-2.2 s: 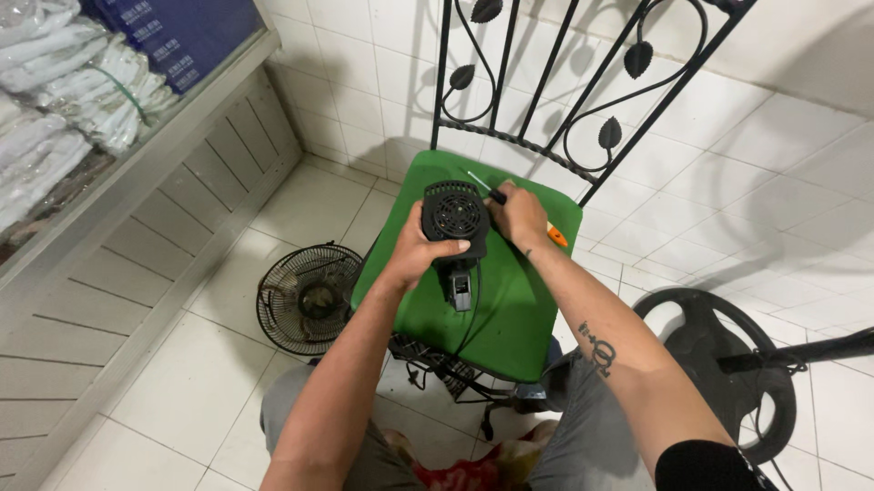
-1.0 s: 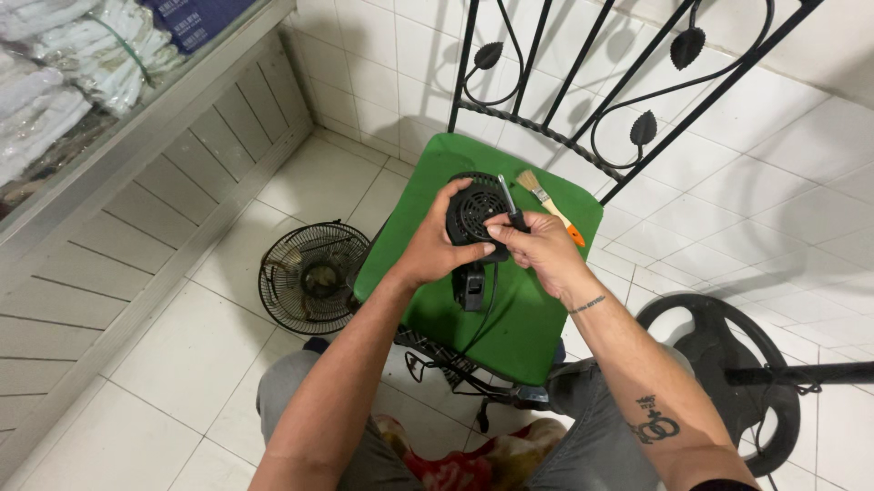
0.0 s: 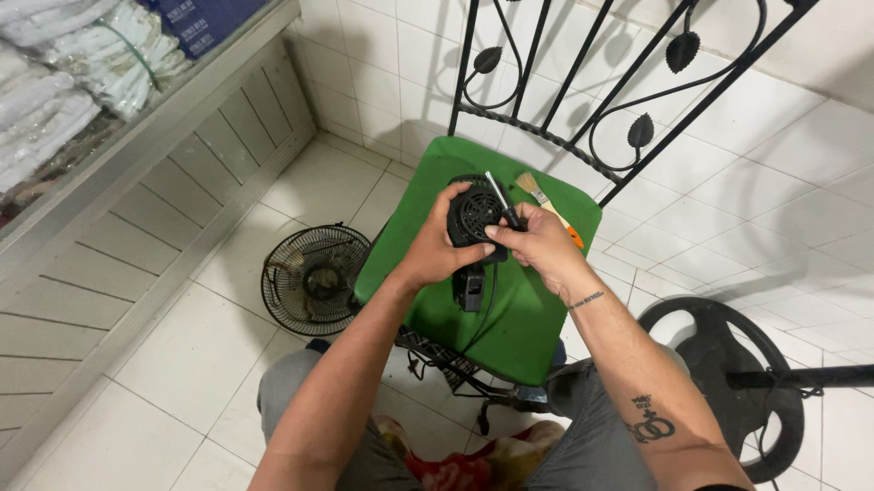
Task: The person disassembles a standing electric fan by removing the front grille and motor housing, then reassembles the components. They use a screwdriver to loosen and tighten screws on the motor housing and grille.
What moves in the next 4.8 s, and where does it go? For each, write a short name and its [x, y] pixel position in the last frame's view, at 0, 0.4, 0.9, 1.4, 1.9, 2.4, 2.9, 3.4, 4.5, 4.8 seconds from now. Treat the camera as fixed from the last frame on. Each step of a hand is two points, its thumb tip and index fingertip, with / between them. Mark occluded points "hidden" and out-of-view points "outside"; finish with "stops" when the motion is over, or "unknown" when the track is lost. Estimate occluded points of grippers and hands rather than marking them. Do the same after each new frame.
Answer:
black-handled screwdriver: [507, 206] [505, 204] [541, 165] [545, 195] [523, 203] [515, 205] [513, 204] stops
left hand: [489, 250]/[469, 185] [488, 250]/[467, 183] [480, 226]/[462, 188] [473, 223]/[466, 183] [477, 228]/[467, 185] [474, 229]/[463, 186] [474, 229]/[462, 188] [470, 226]/[467, 185] [497, 257]/[476, 182] [489, 263]/[445, 175]
right hand: [489, 230]/[506, 227] [494, 219]/[505, 227] [558, 185]/[556, 169] [556, 194]/[586, 155] [530, 205]/[553, 173] [506, 211]/[528, 180] [492, 206]/[505, 176] [487, 204]/[509, 180] [506, 216]/[500, 173] [495, 203]/[500, 161]

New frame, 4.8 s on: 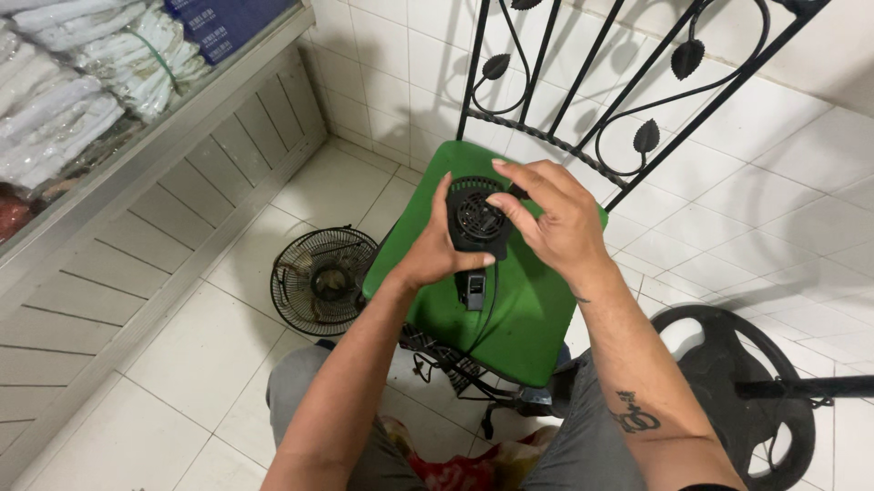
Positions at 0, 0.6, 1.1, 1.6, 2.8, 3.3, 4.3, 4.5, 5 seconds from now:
black-handled screwdriver: [512, 195] [546, 199] [540, 214] [544, 220] [544, 220] [542, 217] [532, 213] [532, 213] [546, 188]
left hand: [490, 261]/[445, 174] [496, 268]/[457, 178] [473, 258]/[448, 170] [474, 259]/[452, 173] [475, 257]/[458, 174] [479, 257]/[458, 174] [482, 256]/[455, 171] [481, 256]/[455, 172] [473, 252]/[438, 168]
right hand: [492, 201]/[496, 159] [554, 202]/[559, 154] [554, 223]/[561, 204] [551, 223]/[559, 199] [539, 229]/[551, 216] [538, 225]/[550, 209] [560, 222]/[531, 206] [548, 224]/[537, 209] [544, 206]/[552, 185]

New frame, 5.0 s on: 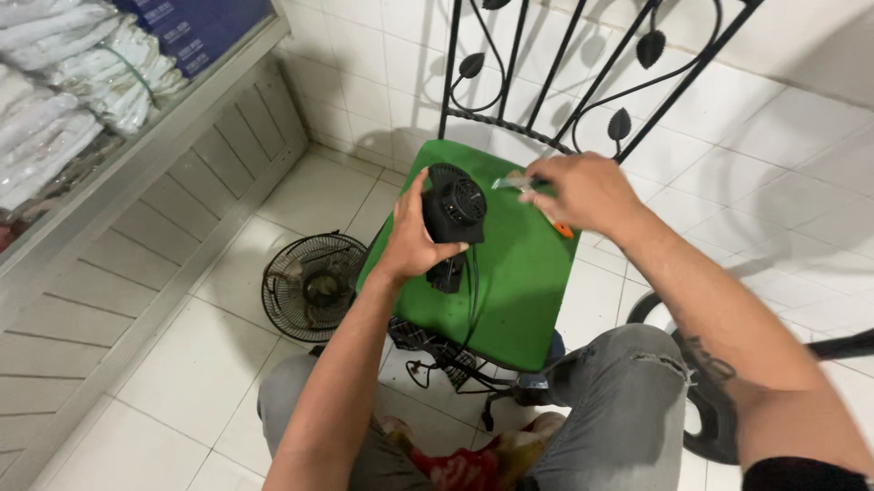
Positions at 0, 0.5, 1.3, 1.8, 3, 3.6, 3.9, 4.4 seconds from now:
black-handled screwdriver: [530, 181] [504, 175] [475, 202] [467, 219] [491, 207] [506, 188] stops
right hand: [528, 199]/[535, 178] [499, 185]/[509, 182] [470, 205]/[472, 194] [458, 210]/[466, 203] [471, 208]/[477, 186] [506, 203]/[512, 184] stops

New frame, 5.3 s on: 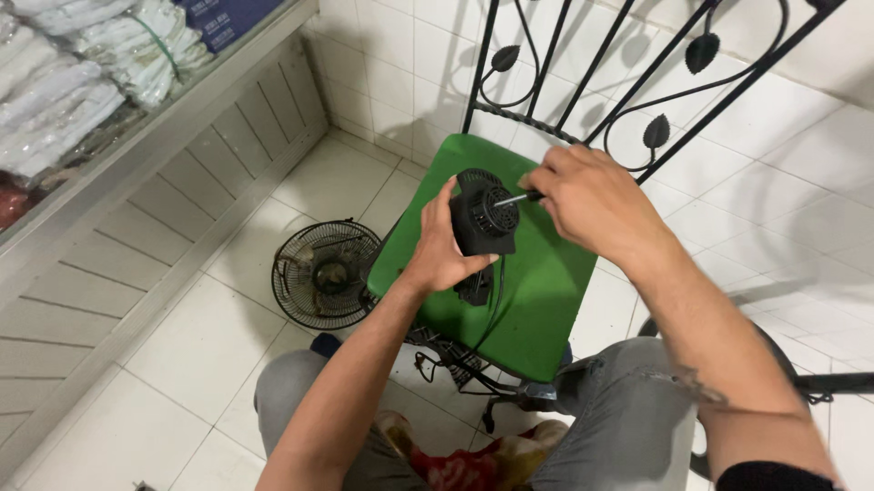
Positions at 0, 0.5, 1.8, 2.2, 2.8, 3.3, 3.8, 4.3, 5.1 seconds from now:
black fan motor housing: [482, 217] [485, 219] [480, 212] [483, 241] [477, 246] [478, 245] stops
black-handled screwdriver: [530, 195] [527, 195] [552, 262] [565, 237] [550, 246] [547, 249] [545, 242] stops
left hand: [491, 261]/[451, 179] [493, 260]/[453, 179] [492, 251]/[444, 174] [480, 281]/[488, 199] [469, 288]/[497, 212] [472, 283]/[496, 208] stops
right hand: [544, 205]/[530, 185] [540, 204]/[542, 191] [544, 276]/[560, 248] [566, 252]/[572, 231] [549, 261]/[554, 240] [545, 263]/[551, 243] [546, 255]/[549, 237] [547, 251]/[555, 233] [544, 250]/[554, 230]

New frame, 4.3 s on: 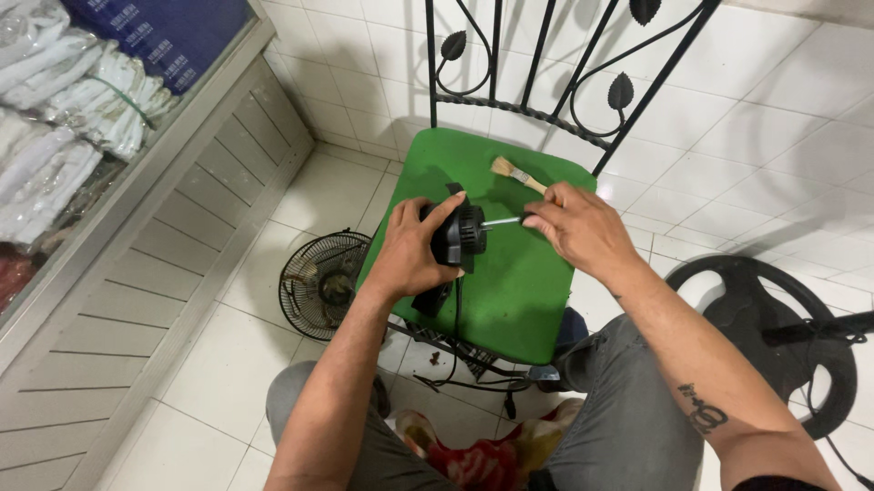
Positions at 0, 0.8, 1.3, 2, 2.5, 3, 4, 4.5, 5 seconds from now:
black-handled screwdriver: [524, 218] [522, 214] [525, 220] [525, 216] [527, 221] [526, 219] [526, 219] [513, 204] [500, 201]
left hand: [457, 275]/[462, 196] [456, 273]/[461, 191] [457, 275]/[463, 193] [458, 273]/[463, 191] [457, 277]/[465, 196] [457, 274]/[464, 194] [457, 276]/[464, 194] [462, 273]/[446, 187] [460, 270]/[439, 189]
right hand: [526, 231]/[531, 210] [523, 230]/[530, 207] [519, 222]/[531, 212] [523, 228]/[535, 206] [523, 235]/[537, 213] [522, 234]/[535, 215] [519, 229]/[528, 211] [518, 218]/[511, 197] [526, 206]/[500, 194]

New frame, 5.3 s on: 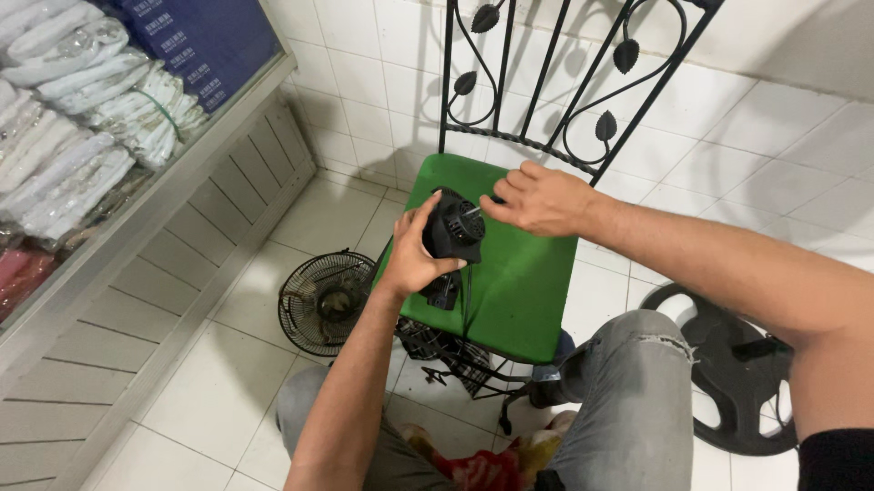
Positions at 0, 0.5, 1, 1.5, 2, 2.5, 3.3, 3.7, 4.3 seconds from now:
black fan motor housing: [452, 232] [448, 238] [439, 226] [457, 219] [461, 210] [469, 207] [466, 209] [458, 211] [436, 219]
black-handled screwdriver: [492, 203] [491, 203] [519, 168] [514, 216] [503, 236] hidden hidden [510, 183] [364, 247]
left hand: [460, 266]/[438, 193] [461, 268]/[438, 197] [457, 250]/[416, 184] [473, 242]/[418, 195] [473, 245]/[424, 200] [477, 245]/[434, 201] [456, 226]/[432, 205] [450, 227]/[425, 207] [290, 275]/[292, 278]
right hand: [514, 212]/[489, 198] [488, 211]/[494, 204] [514, 181]/[527, 171] [510, 216]/[519, 214] [494, 209]/[490, 214] [502, 194]/[503, 209] [497, 184]/[486, 205] [502, 174]/[504, 181] [363, 256]/[365, 260]

